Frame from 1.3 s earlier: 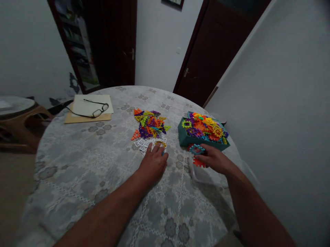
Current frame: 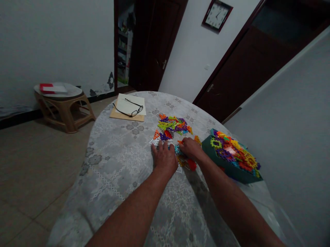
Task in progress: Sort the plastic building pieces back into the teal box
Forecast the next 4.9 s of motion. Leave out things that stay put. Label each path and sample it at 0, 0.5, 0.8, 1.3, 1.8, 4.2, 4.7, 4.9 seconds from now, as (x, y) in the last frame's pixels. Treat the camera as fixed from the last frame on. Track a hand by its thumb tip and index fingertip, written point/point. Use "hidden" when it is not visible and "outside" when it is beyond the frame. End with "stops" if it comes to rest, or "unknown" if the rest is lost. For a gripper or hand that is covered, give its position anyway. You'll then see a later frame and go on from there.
teal cardboard box: (231, 160) (231, 160) (231, 160) (231, 160) (231, 160) (231, 150) (231, 144) (229, 142)
pile of colorful flat building pieces: (174, 137) (175, 140) (172, 141) (175, 141) (175, 139) (180, 144) stops
left hand: (175, 155)/(173, 146) (186, 161)/(183, 149) (182, 160)/(178, 154) (178, 156)/(176, 146) (178, 156)/(176, 148) (183, 155)/(180, 141) stops
right hand: (180, 145)/(182, 144) (179, 127)/(177, 125) (168, 120)/(170, 118) (181, 139)/(180, 137) (185, 150)/(185, 149) (264, 152)/(266, 157) (259, 132)/(260, 134) (257, 128)/(258, 131)

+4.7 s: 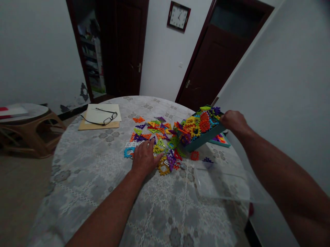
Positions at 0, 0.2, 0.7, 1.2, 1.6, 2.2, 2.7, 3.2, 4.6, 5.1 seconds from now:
teal cardboard box: (202, 132) (201, 130) (197, 125) (188, 120) (190, 120) (180, 116) (180, 103) (177, 95) (195, 95) (251, 129)
right hand: (220, 117)/(222, 119) (218, 114)/(220, 116) (209, 110)/(211, 111) (193, 113)/(197, 107) (188, 126)/(212, 112) (177, 125)/(197, 105) (176, 112)/(196, 93) (173, 108)/(193, 86) (186, 114)/(211, 92) (266, 132)/(297, 129)

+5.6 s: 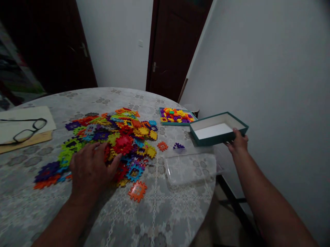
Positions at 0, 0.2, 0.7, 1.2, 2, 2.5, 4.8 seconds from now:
teal cardboard box: (213, 125) (214, 131) (207, 135) (201, 136) (195, 135) (192, 134) (191, 133)
left hand: (118, 155)/(113, 144) (132, 158)/(134, 147) (166, 146)/(171, 142) (171, 146)/(176, 142) (170, 148)/(173, 144) (171, 148)/(172, 145) (123, 146)/(120, 146)

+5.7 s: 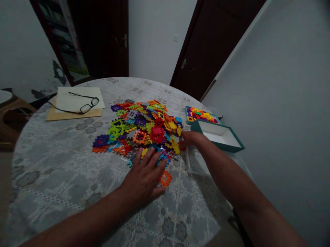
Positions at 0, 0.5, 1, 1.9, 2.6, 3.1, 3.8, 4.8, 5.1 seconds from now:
pile of colorful flat building pieces: (143, 132) (144, 131) (137, 131) (134, 131) (134, 133) (135, 133) (130, 131) (136, 137) (136, 137)
left hand: (166, 191)/(167, 163) (160, 176)/(163, 168) (146, 163)/(150, 160) (124, 172)/(128, 156) (136, 143)/(132, 133) (146, 119)/(140, 112) (147, 131)/(144, 129) (186, 116)/(183, 116) (187, 118)/(185, 120)
right hand: (182, 149)/(180, 138) (175, 145)/(173, 140) (156, 142)/(156, 140) (152, 163)/(142, 158) (154, 125)/(157, 119) (154, 132)/(151, 129) (153, 128)/(152, 128) unknown

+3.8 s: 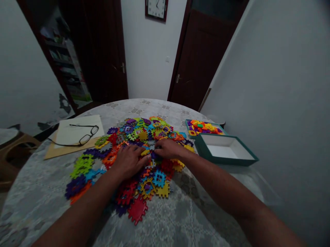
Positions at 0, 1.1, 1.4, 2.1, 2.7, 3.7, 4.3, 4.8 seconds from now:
shallow teal box lid: (205, 129) (206, 128) (206, 127) (201, 119) (180, 125) hidden (167, 100) (165, 90)
pile of colorful flat building pieces: (131, 158) (139, 163) stops
left hand: (149, 155)/(146, 153) (188, 131)/(185, 131) (190, 133)/(188, 135) (184, 126)/(182, 129) (155, 144)/(155, 150) (140, 165)/(132, 151) (137, 166)/(129, 151) (137, 165)/(130, 152)

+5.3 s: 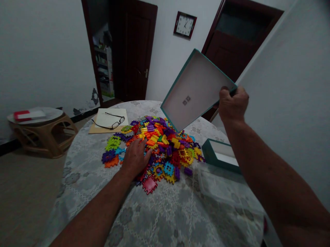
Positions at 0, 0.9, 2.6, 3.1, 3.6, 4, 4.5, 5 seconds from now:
shallow teal box lid: (194, 92) (168, 132) (169, 138) (214, 126) (209, 134) stops
left hand: (150, 149)/(148, 141) (144, 145)/(144, 144) (145, 139)/(148, 143) (149, 142)/(146, 147) unknown
right hand: (225, 89)/(227, 94) (202, 132)/(203, 133) (177, 157)/(175, 158) (218, 131)/(215, 131) (219, 139)/(214, 141) (219, 140)/(213, 140) (217, 141)/(208, 140) (212, 144)/(208, 143)

